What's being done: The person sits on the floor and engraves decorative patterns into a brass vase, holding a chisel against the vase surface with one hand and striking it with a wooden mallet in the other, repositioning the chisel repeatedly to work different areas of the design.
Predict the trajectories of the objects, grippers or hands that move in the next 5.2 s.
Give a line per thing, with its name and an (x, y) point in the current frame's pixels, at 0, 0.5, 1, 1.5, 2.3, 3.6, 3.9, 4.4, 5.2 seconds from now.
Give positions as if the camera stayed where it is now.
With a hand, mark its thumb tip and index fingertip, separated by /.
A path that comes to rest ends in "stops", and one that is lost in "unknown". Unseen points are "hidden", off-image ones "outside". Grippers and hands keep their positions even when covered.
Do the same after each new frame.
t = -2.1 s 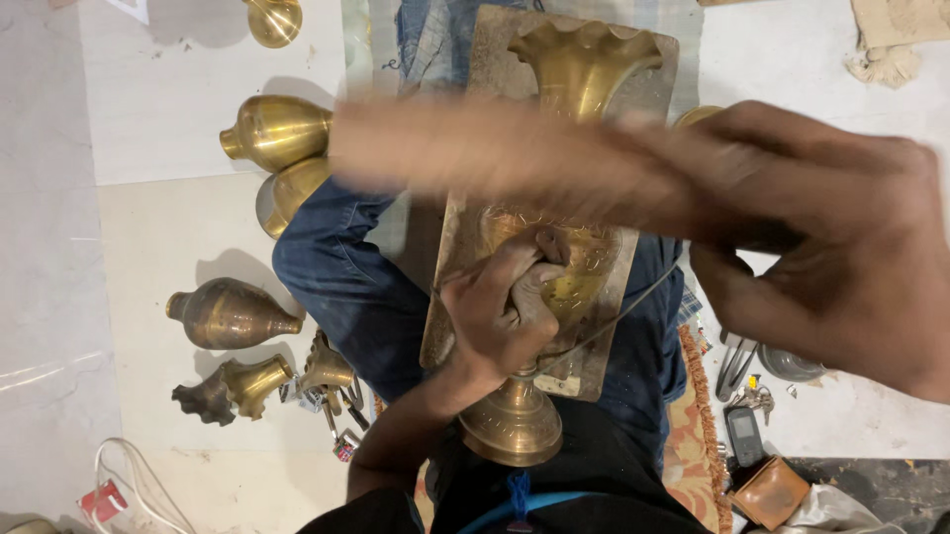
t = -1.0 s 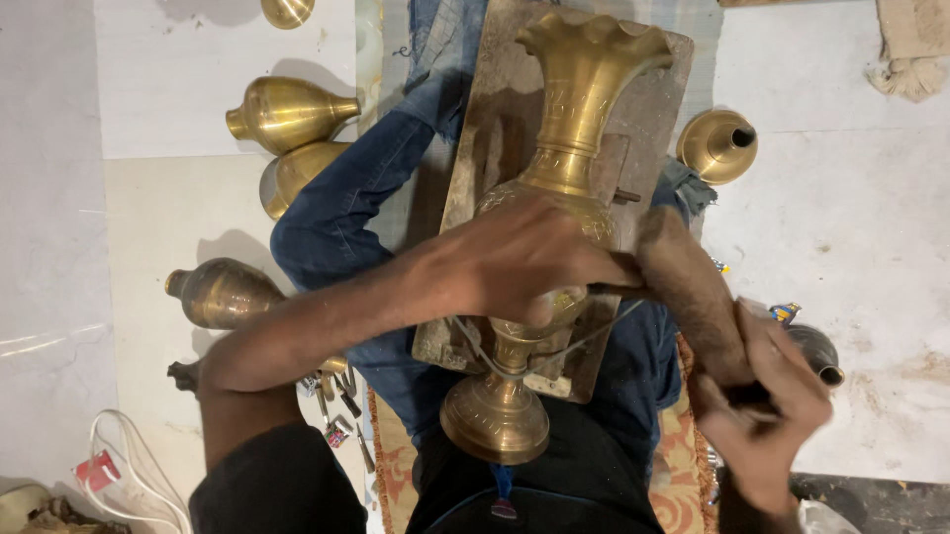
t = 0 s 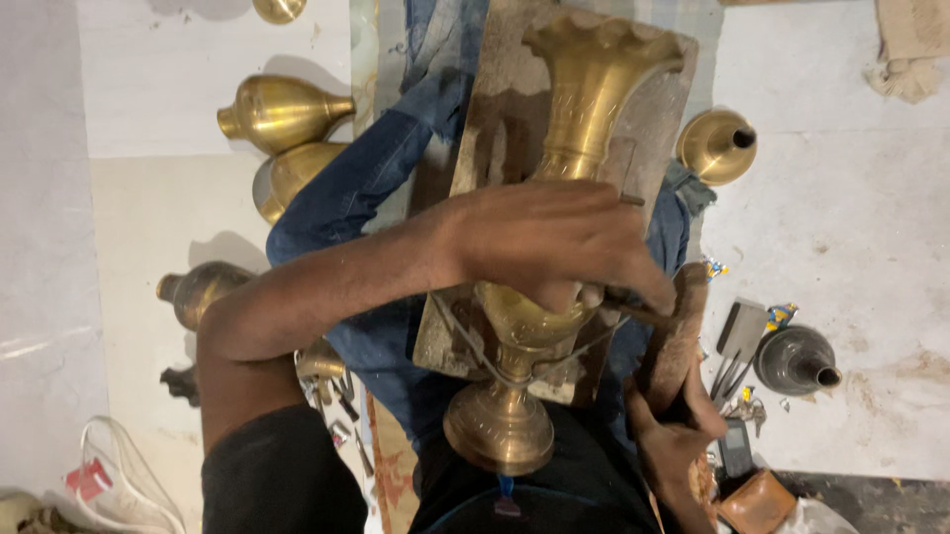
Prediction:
wooden mallet stick: (675, 344) (707, 372) (772, 374) (699, 315) (869, 365) (529, 210) (500, 219) (479, 229) (639, 129)
metal engraving chisel: (635, 311) (636, 305) (566, 243) (595, 258) (630, 295) hidden hidden hidden (530, 217)
left hand: (593, 260)/(670, 290) (612, 296)/(665, 286) (556, 258)/(598, 235) (551, 279)/(610, 238) (574, 267)/(651, 278) (515, 278)/(526, 247) (516, 278)/(520, 252) (521, 272)/(515, 274) (542, 233)/(548, 216)
right hand: (634, 388)/(672, 358) (674, 399)/(703, 392) (683, 408)/(710, 393) (637, 373)/(666, 349) (733, 413)/(803, 353) (707, 228)/(572, 170) (714, 234)/(553, 193) (658, 225)/(492, 192) (692, 243)/(687, 172)

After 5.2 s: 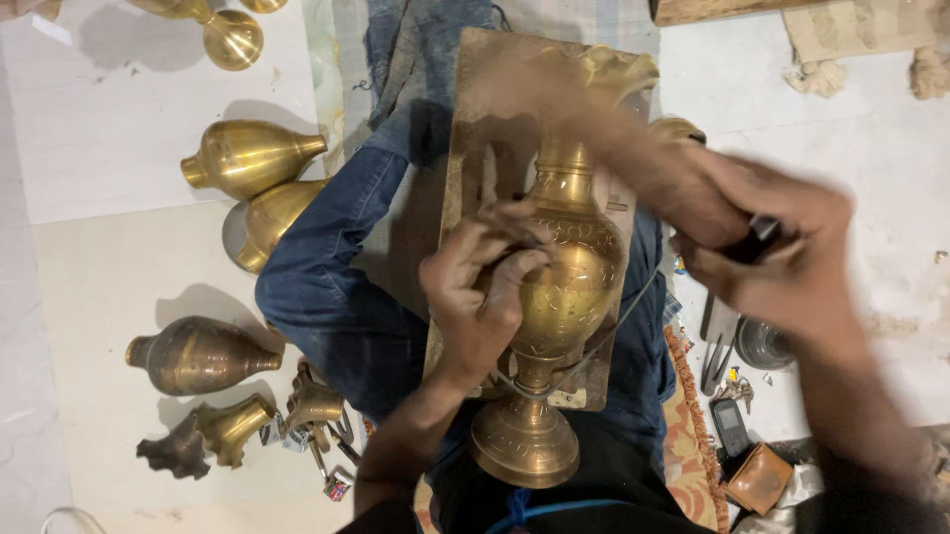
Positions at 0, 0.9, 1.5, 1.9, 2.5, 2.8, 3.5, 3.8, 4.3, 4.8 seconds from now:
wooden mallet stick: (623, 148) (725, 320) (710, 355) (707, 365) (833, 229) (636, 188) (637, 213) (657, 204) (680, 241) (548, 496)
metal engraving chisel: (531, 237) (633, 267) (646, 303) (637, 308) (603, 262) (562, 238) (563, 260) (593, 249) (550, 244) (428, 327)
left hand: (544, 250)/(548, 234) (580, 274)/(648, 253) (614, 282)/(673, 279) (596, 272)/(661, 287) (567, 287)/(603, 252) (534, 294)/(548, 238) (542, 300)/(574, 229) (553, 298)/(585, 234) (534, 251)/(572, 226) (445, 337)/(425, 311)
right hand: (681, 245)/(674, 183) (714, 382)/(758, 343) (663, 393)/(703, 370) (675, 414)/(702, 390) (770, 332)/(788, 262) (755, 261)/(698, 152) (734, 259)/(686, 183) (745, 268)/(746, 181) (707, 322)/(709, 264) (601, 484)/(601, 444)

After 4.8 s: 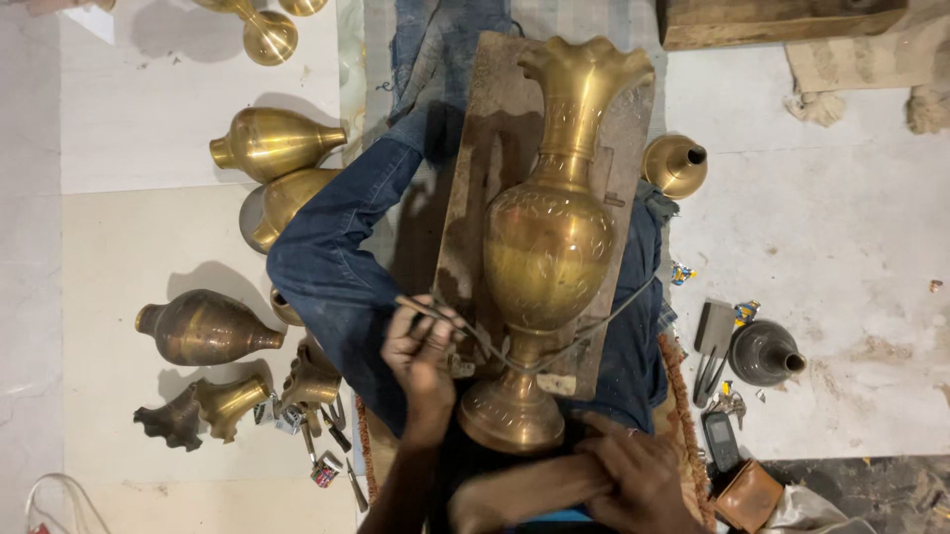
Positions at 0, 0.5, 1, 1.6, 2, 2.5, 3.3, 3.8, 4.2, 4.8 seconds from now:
wooden mallet stick: (534, 490) (537, 465) (594, 428) (713, 339) (516, 261) (494, 244) (693, 285) (683, 316) (671, 318) (764, 314)
metal engraving chisel: (430, 311) (459, 321) (455, 316) (529, 275) hidden hidden (607, 297) (618, 303) (591, 297) (595, 305)
left hand: (446, 322)/(429, 297) (475, 337)/(463, 307) (472, 331)/(464, 306) (533, 280)/(537, 258) (522, 312)/(514, 304) (526, 317)/(526, 295) (570, 312)/(607, 281) (545, 265)/(630, 266) (561, 272)/(629, 271) (537, 302)/(594, 282)
right hand: (588, 482)/(590, 441) (563, 466)/(573, 429) (579, 439)/(591, 418) (619, 368)/(638, 337) (656, 315)/(617, 238) (664, 296)/(591, 230) (711, 341)/(729, 279) (663, 379)/(682, 347) (690, 363)/(715, 351) (714, 340)/(735, 308)

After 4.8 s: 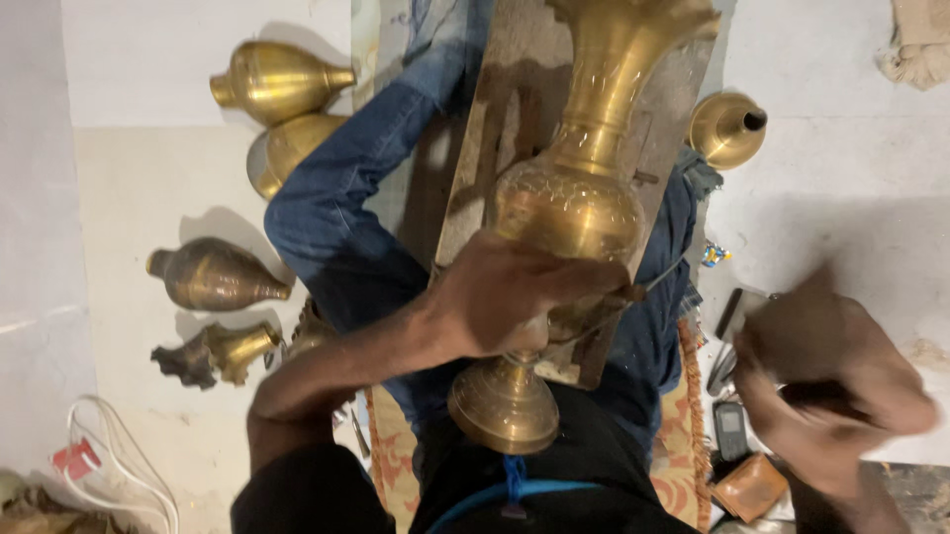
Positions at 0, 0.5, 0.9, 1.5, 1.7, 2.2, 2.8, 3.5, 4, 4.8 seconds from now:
wooden mallet stick: (809, 334) (704, 288) (738, 353) (741, 240) (614, 215) (516, 220) (495, 224) (537, 257) (584, 184) (555, 201)
metal engraving chisel: (612, 301) (625, 288) (638, 319) (601, 272) (566, 266) hidden hidden hidden (541, 259) (566, 258)
left hand: (548, 290)/(613, 276) (575, 272)/(640, 265) (606, 284)/(663, 295) (561, 298)/(592, 258) (551, 309)/(563, 252) (528, 279)/(526, 257) (523, 285)/(531, 270) (530, 297)/(539, 273) (538, 259)/(536, 237) (559, 316)/(552, 244)
right hand: (743, 353)/(775, 323) (682, 374)/(721, 311) (722, 380)/(791, 386) (778, 324)/(773, 261) (763, 313)/(714, 199) (691, 276)/(611, 194) (702, 288)/(594, 205) (696, 293)/(617, 211) (707, 248)/(657, 150) (733, 275)/(668, 194)

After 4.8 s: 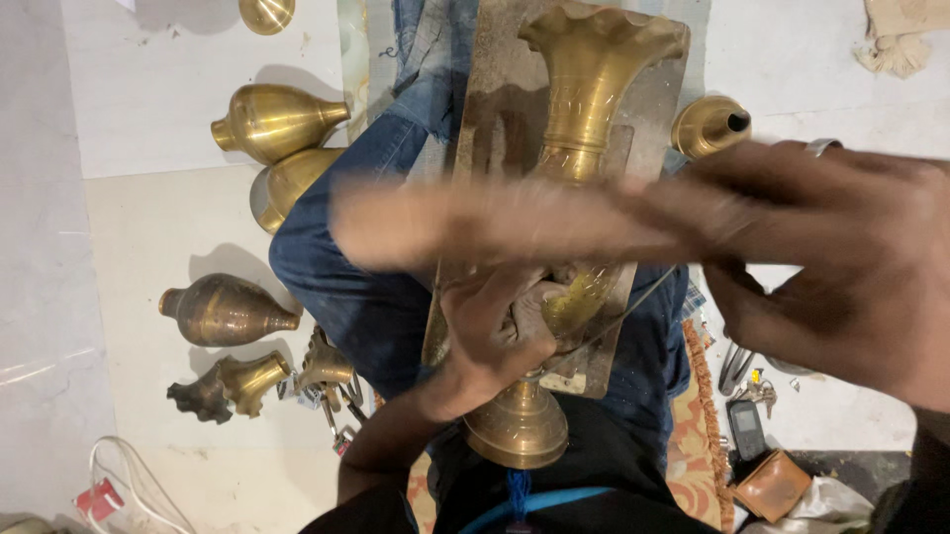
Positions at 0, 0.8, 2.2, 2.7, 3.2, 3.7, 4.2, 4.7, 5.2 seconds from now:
wooden mallet stick: (542, 223) (679, 261) (734, 255) (583, 217) (664, 161) (627, 140) (662, 171) (759, 239) (709, 323)
metal engraving chisel: (558, 274) (605, 280) (605, 284) (552, 278) (553, 195) (563, 215) (578, 234) (630, 238) (641, 265)
left hand: (556, 331)/(544, 262) (556, 307)/(607, 250) (572, 312)/(608, 266) (540, 299)/(539, 273) (567, 227)/(563, 179) (545, 244)/(554, 186) (546, 280)/(575, 206) (563, 243)/(626, 226) (579, 241)/(660, 235)
right hand: (719, 281)/(647, 209) (743, 345)/(751, 258) (776, 346)/(793, 271) (757, 275)/(674, 195) (664, 269)/(686, 191) (725, 205)/(708, 119) (787, 205)/(746, 108) (755, 318)/(773, 246) (690, 377)/(728, 338)

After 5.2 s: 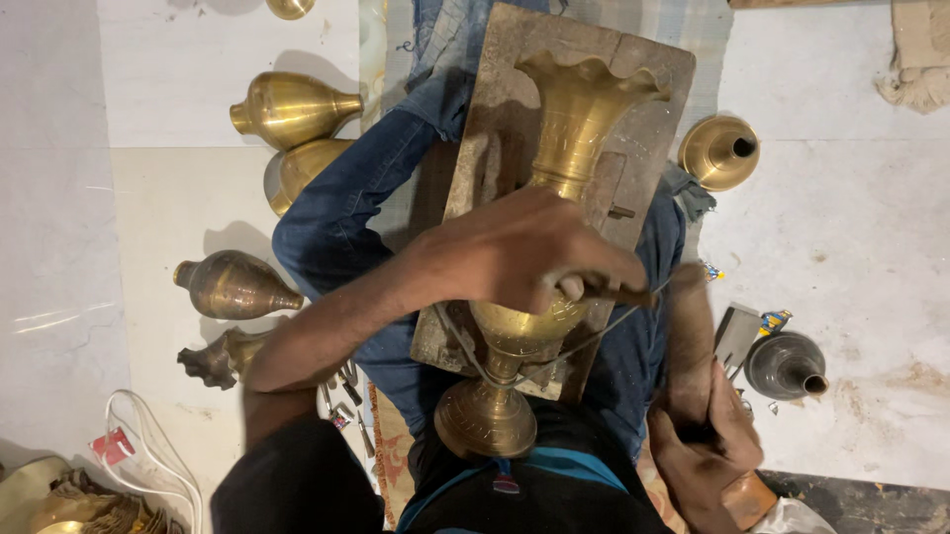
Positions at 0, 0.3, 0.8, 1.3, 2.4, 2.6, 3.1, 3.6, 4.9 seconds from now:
wooden mallet stick: (689, 349) (672, 308) (648, 173) (580, 124) (596, 154) (642, 151) (706, 92) (544, 173) (726, 118)
metal engraving chisel: (620, 294) (537, 228) (548, 227) (531, 233) (539, 215) (562, 217) (551, 226) (508, 238) (586, 232)
left hand: (565, 264)/(641, 267) (529, 247)/(548, 195) (518, 269)/(535, 192) (528, 292)/(518, 216) (519, 261)/(528, 196) (524, 254)/(562, 187) (513, 258)/(541, 203) (506, 258)/(506, 209) (522, 272)/(576, 215)
right hand: (664, 397)/(705, 365) (640, 381)/(669, 338) (732, 273)/(721, 180) (711, 213)/(647, 152) (682, 234)/(647, 140) (682, 259)/(688, 173) (749, 240)/(712, 153) (694, 182)/(625, 113) (752, 263)/(732, 187)

